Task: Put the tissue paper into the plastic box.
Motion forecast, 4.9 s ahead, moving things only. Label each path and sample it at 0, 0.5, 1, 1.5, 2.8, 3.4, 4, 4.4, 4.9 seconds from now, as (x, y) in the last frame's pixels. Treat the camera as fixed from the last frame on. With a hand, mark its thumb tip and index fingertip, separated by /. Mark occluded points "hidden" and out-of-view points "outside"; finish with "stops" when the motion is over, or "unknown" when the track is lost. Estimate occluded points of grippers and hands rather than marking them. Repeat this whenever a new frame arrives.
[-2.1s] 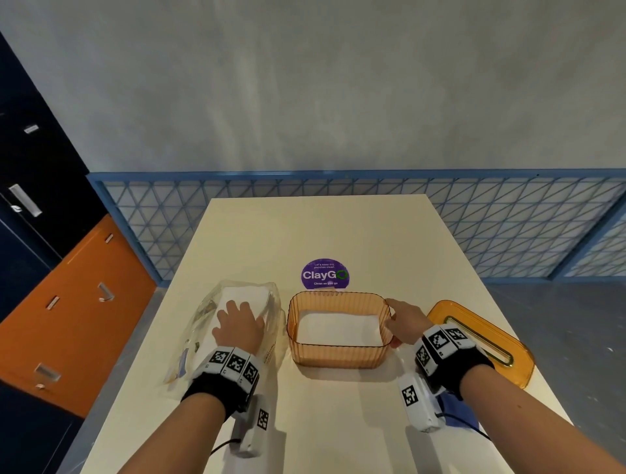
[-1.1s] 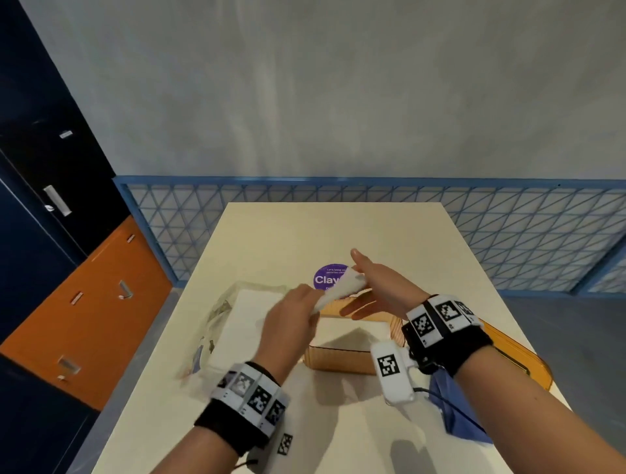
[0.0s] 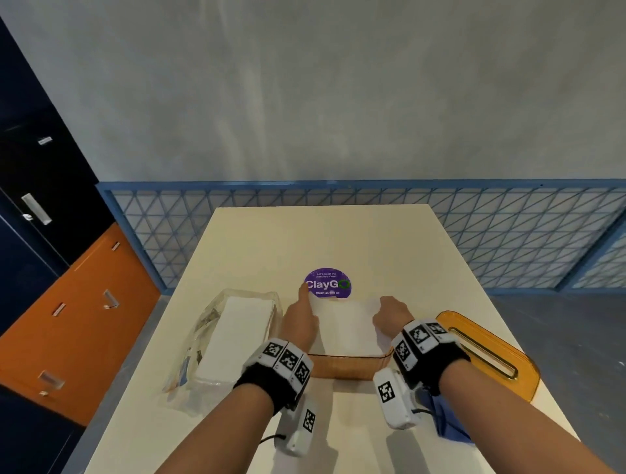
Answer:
white tissue bunch: (346, 326) (345, 334) (343, 335) (341, 348) stops
white tissue bunch: hidden hidden hidden (245, 312) (333, 287) (330, 292) (333, 304) (327, 306) (333, 310)
left hand: (312, 314)/(304, 281) (310, 322)/(317, 304) (324, 320)/(325, 316) (268, 329)/(249, 317) (310, 310)/(316, 287) (298, 288)/(319, 296) (304, 294)/(305, 280) (300, 292)/(304, 278) (308, 296)/(303, 280)
right hand: (377, 314)/(376, 318) (370, 313)/(367, 308) (362, 326)/(357, 315) (392, 320)/(382, 303) (338, 266)/(328, 284) (351, 283)/(338, 264) (367, 277)/(364, 255) (351, 290)/(336, 291) (355, 307)/(333, 290)

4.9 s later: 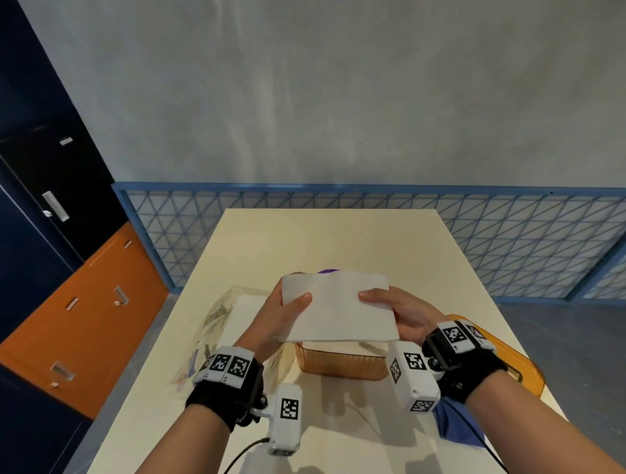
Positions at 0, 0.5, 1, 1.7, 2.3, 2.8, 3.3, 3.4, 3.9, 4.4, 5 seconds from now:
white tissue bunch: (338, 307) (335, 306) (347, 305) (349, 334) (346, 336) (346, 337) (346, 337) (346, 337) (346, 337) (346, 337) hidden
white tissue bunch: hidden hidden hidden hidden hidden (253, 311) (251, 311) (251, 310) (303, 259) (350, 283) (350, 323)
left hand: (314, 292)/(310, 278) (308, 292)/(298, 276) (306, 300)/(293, 273) (312, 318)/(323, 305) (327, 325)/(330, 316) (278, 329)/(255, 313) (264, 325)/(255, 316) (257, 332)/(256, 318) (274, 282)/(285, 258) (306, 286)/(293, 273) (310, 318)/(304, 278)
right hand: (359, 303)/(339, 288) (364, 295)/(355, 288) (378, 306)/(376, 292) (377, 318)/(374, 308) (366, 325)/(360, 322) (395, 323)/(388, 304) (400, 321)/(390, 301) (399, 321)/(388, 301) (359, 263)/(348, 287) (363, 274)/(354, 263) (380, 321)/(380, 320)

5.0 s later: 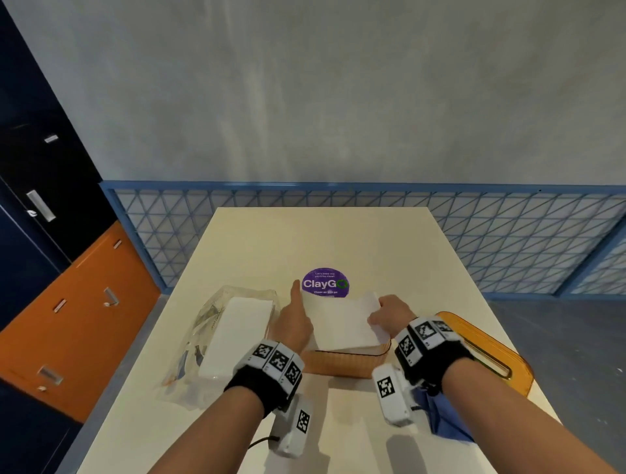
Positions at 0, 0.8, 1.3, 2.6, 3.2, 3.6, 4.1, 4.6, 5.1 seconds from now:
white tissue bunch: (341, 322) (342, 334) (342, 337) (342, 337) (342, 337) (342, 337) hidden hidden hidden
white tissue bunch: hidden hidden hidden (238, 311) (327, 289) (338, 285) (343, 317) (344, 332) (341, 335)
left hand: (301, 317)/(295, 277) (316, 322)/(325, 311) (317, 346)/(335, 331) (232, 331)/(232, 320) (299, 314)/(309, 294) (279, 290)/(277, 285) (303, 310)/(291, 279) (315, 322)/(315, 291) (328, 332)/(325, 332)
right hand: (372, 319)/(372, 318) (361, 316)/(356, 306) (357, 336)/(356, 331) (393, 319)/(392, 319) (339, 260)/(326, 283) (371, 276)/(361, 261) (378, 311)/(377, 305) (377, 323)/(369, 298) (359, 345)/(364, 333)

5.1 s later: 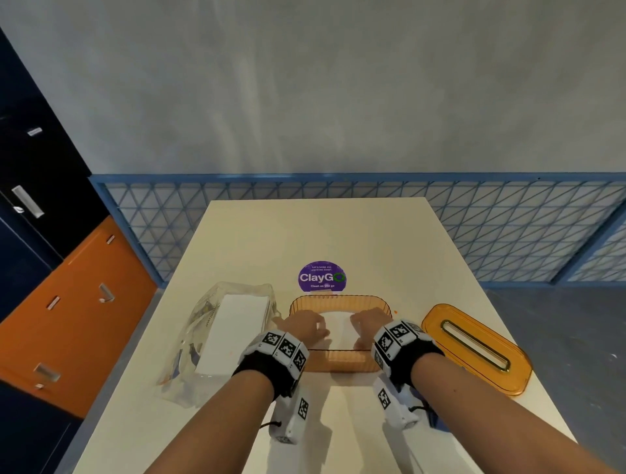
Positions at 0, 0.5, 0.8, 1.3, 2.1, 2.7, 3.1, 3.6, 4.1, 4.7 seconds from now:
white tissue bunch: hidden (240, 315) (240, 315) (240, 315) (240, 314) (262, 256) (330, 273) (333, 283) (345, 327) (341, 325)
left hand: (325, 327)/(321, 328) (258, 332)/(235, 330) (255, 336)/(233, 331) (251, 334)/(232, 328) (251, 330)/(230, 328) (228, 281)/(238, 272) (322, 310)/(315, 274) (296, 285)/(274, 262) (308, 321)/(314, 282) (326, 327)/(326, 317)
right hand: (356, 340)/(361, 327) (388, 315)/(379, 293) (390, 314)/(381, 291) (389, 316)/(381, 290) (389, 318)/(383, 290) (359, 266)/(358, 270) (343, 273)/(332, 258) (362, 276)/(357, 270) (376, 313)/(373, 298) (355, 332)/(350, 318)

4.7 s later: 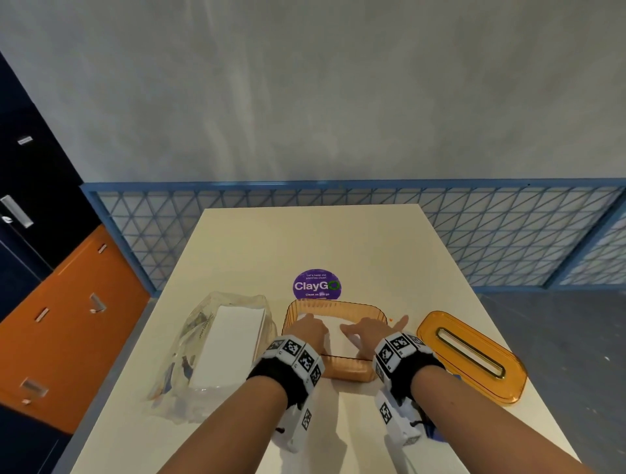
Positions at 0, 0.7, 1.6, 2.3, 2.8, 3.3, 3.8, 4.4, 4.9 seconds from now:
white tissue bunch: (336, 335) (341, 355) stops
white tissue bunch: hidden hidden (233, 322) (318, 278) (322, 280) (339, 283) (345, 287) (352, 306) (370, 283)
left hand: (321, 337)/(322, 326) (274, 308)/(265, 299) (246, 335)/(234, 330) (282, 312)/(300, 279) (286, 291)/(261, 269) (294, 283)/(291, 267) (308, 277)/(312, 273) (302, 276)/(311, 278) (282, 251)/(287, 258)
right hand: (351, 341)/(346, 327) (383, 311)/(377, 289) (389, 323)/(381, 298) (327, 250)/(311, 276) (350, 278)/(343, 257) (366, 294)/(387, 258) (371, 294)/(369, 273) (379, 286)/(375, 281) (406, 279)/(400, 276)

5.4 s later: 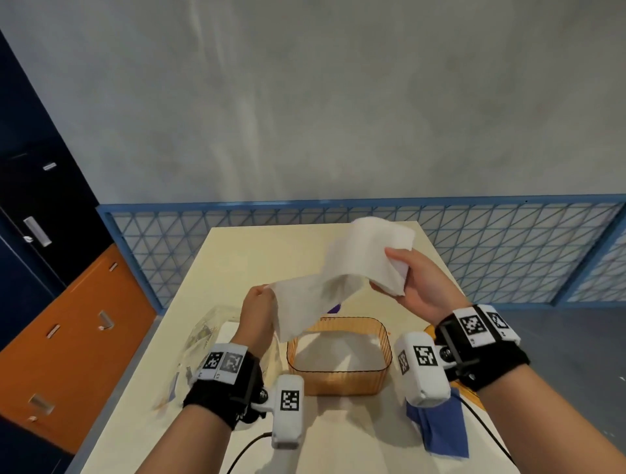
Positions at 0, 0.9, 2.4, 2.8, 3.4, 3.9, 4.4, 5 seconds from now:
white tissue bunch: (354, 266) (368, 277) (346, 306) (339, 318) (339, 344) (338, 352) stops
left hand: (273, 293)/(281, 292) (301, 323)/(308, 323) (304, 282)/(319, 283) (307, 314)/(308, 303) (299, 337)/(293, 302) (316, 356)/(325, 339) (313, 354)/(327, 332) (259, 356)/(240, 346)
right hand: (385, 249)/(377, 241) (386, 265)/(377, 256) (375, 301)/(361, 298) (366, 318)/(371, 274) (365, 336)/(375, 300) (359, 358)/(343, 334) (361, 344)/(351, 332) (387, 334)/(378, 321)

